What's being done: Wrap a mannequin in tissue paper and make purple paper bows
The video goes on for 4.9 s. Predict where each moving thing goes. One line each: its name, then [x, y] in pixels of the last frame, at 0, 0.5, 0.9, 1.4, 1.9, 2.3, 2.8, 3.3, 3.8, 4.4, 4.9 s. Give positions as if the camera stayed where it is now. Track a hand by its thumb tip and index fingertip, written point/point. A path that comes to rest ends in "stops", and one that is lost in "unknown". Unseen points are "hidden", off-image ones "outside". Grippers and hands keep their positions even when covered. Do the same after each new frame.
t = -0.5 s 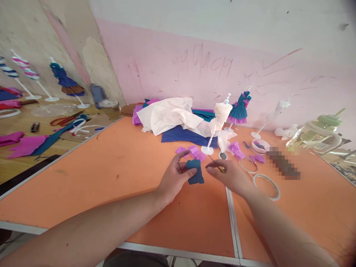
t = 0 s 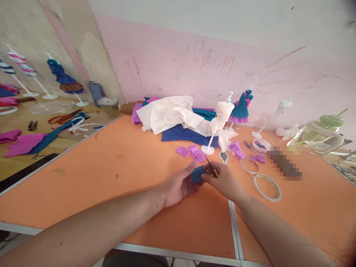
teal crepe paper piece: [197, 174] [196, 169] [195, 168] [188, 157] [184, 153] [187, 155] [189, 159] [189, 159] [189, 160] [189, 162] [191, 163]
yellow-handled snips: [213, 168] [214, 170] [213, 171] [211, 163] [201, 170] [201, 172] stops
left hand: [193, 162]/[203, 170] [201, 174]/[203, 174] [198, 169]/[201, 164] [193, 162]/[188, 148] [189, 158]/[183, 143] [192, 160]/[185, 143] [194, 163]/[188, 145] [194, 163]/[187, 145] [193, 162]/[187, 145] [192, 162]/[184, 145] [195, 166]/[187, 148]
right hand: [204, 175]/[204, 173] [204, 177]/[200, 162] [203, 177]/[200, 161] [208, 165]/[203, 166] [204, 171]/[200, 180] [204, 172]/[200, 181] [202, 173]/[203, 183] [202, 173]/[203, 183] [200, 174]/[202, 183] [199, 176]/[202, 185] [200, 174]/[199, 182]

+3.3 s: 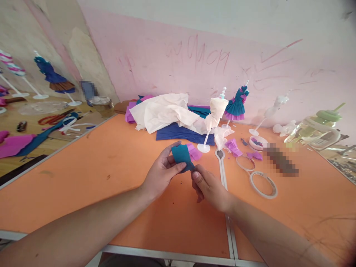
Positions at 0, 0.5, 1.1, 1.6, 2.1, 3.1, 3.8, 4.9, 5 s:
teal crepe paper piece: [181, 157] [182, 158] [181, 161] [184, 161] [184, 162] [184, 162] [184, 163] [185, 170] [185, 171]

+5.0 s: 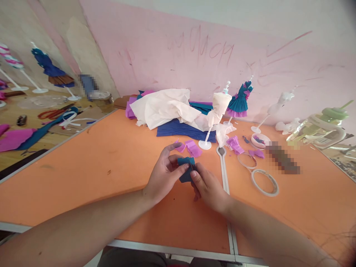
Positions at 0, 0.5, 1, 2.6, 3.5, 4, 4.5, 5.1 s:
teal crepe paper piece: [186, 168] [187, 168] [180, 161] [185, 170] [247, 149] [247, 155] stops
yellow-handled snips: [193, 169] [194, 168] [216, 153] hidden [258, 146] [253, 154] [258, 162] [258, 162]
purple crepe paper piece: [194, 149] [194, 149] [194, 149] [194, 149] [194, 149] [194, 149] [203, 157] [201, 171]
thin teal paper strip: hidden hidden [214, 147] [222, 185] [222, 185] [222, 185] [222, 185] hidden
left hand: [189, 164]/[181, 145] [189, 163]/[182, 145] [181, 154]/[175, 141] [191, 163]/[189, 151] [187, 162]/[191, 151] [189, 172]/[195, 156] [192, 179]/[199, 166] [181, 161]/[191, 159]
right hand: [192, 171]/[193, 179] [193, 170]/[193, 178] [212, 153]/[213, 161] unknown

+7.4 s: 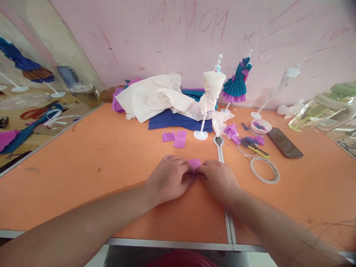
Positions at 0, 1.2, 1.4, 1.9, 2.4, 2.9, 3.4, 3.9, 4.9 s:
purple crepe paper piece: [194, 165] [193, 168] [194, 168] [193, 171] [194, 173] [194, 173] [194, 170] [193, 172] [186, 156]
thin teal paper strip: [217, 176] [217, 176] [217, 176] [217, 176] [217, 176] [217, 176] [217, 176] [217, 176] [199, 172]
left hand: [192, 176]/[193, 176] [192, 176]/[193, 177] [192, 175]/[192, 175] [190, 173]/[194, 174] [191, 173]/[193, 176] [191, 172]/[194, 176] [190, 168]/[192, 170] [187, 170]/[191, 174] [185, 158]/[185, 159]

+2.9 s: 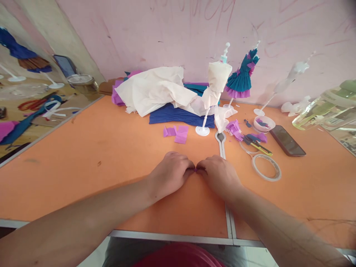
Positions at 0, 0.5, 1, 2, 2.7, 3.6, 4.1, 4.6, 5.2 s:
purple crepe paper piece: [196, 169] [196, 165] [195, 168] [188, 152] [196, 158] [197, 157] [199, 163] [198, 166] [197, 160]
thin teal paper strip: hidden hidden [200, 185] [201, 168] [194, 163] [194, 161] [195, 163] [195, 167] [193, 161]
left hand: [192, 168]/[196, 172] [192, 163]/[194, 166] [189, 165]/[193, 170] [187, 153]/[187, 154] [192, 162]/[193, 163] [195, 158]/[196, 160] [195, 164]/[195, 165] [195, 164]/[193, 166] [192, 160]/[194, 162]
right hand: [201, 168]/[200, 172] [201, 167]/[200, 168] [200, 170]/[199, 171] [204, 169]/[201, 170] [196, 164]/[202, 154] [196, 163]/[197, 159] [197, 164]/[196, 158] [195, 166]/[196, 167] [196, 162]/[195, 161]

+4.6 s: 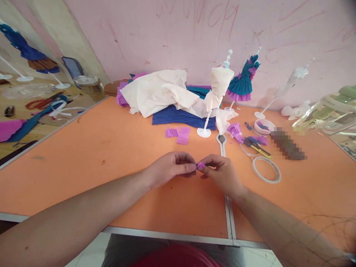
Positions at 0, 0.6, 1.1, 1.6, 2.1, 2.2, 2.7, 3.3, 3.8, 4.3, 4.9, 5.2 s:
purple crepe paper piece: [200, 166] [199, 160] [198, 165] [196, 169] [199, 165] [199, 165] [197, 171] [198, 163] [197, 163] [198, 161] [197, 159] [199, 164]
left hand: [197, 164]/[195, 166] [194, 161]/[196, 162] [197, 168]/[198, 169] [196, 172]/[192, 174] [197, 167]/[196, 166] [196, 166]/[196, 166] [197, 172]/[195, 173] [197, 166]/[197, 167] [197, 166]/[196, 166] [197, 162]/[197, 162] [197, 161]/[197, 160] [199, 166]/[198, 166]
right hand: [198, 166]/[198, 167] [198, 162]/[197, 162] [197, 170]/[198, 166] [194, 174]/[195, 166] [195, 169]/[198, 166] [196, 169]/[198, 166] [195, 173]/[196, 169] [196, 167]/[200, 165] [198, 167]/[199, 164] [199, 164]/[200, 164] [198, 165]/[196, 160] [203, 162]/[199, 158]

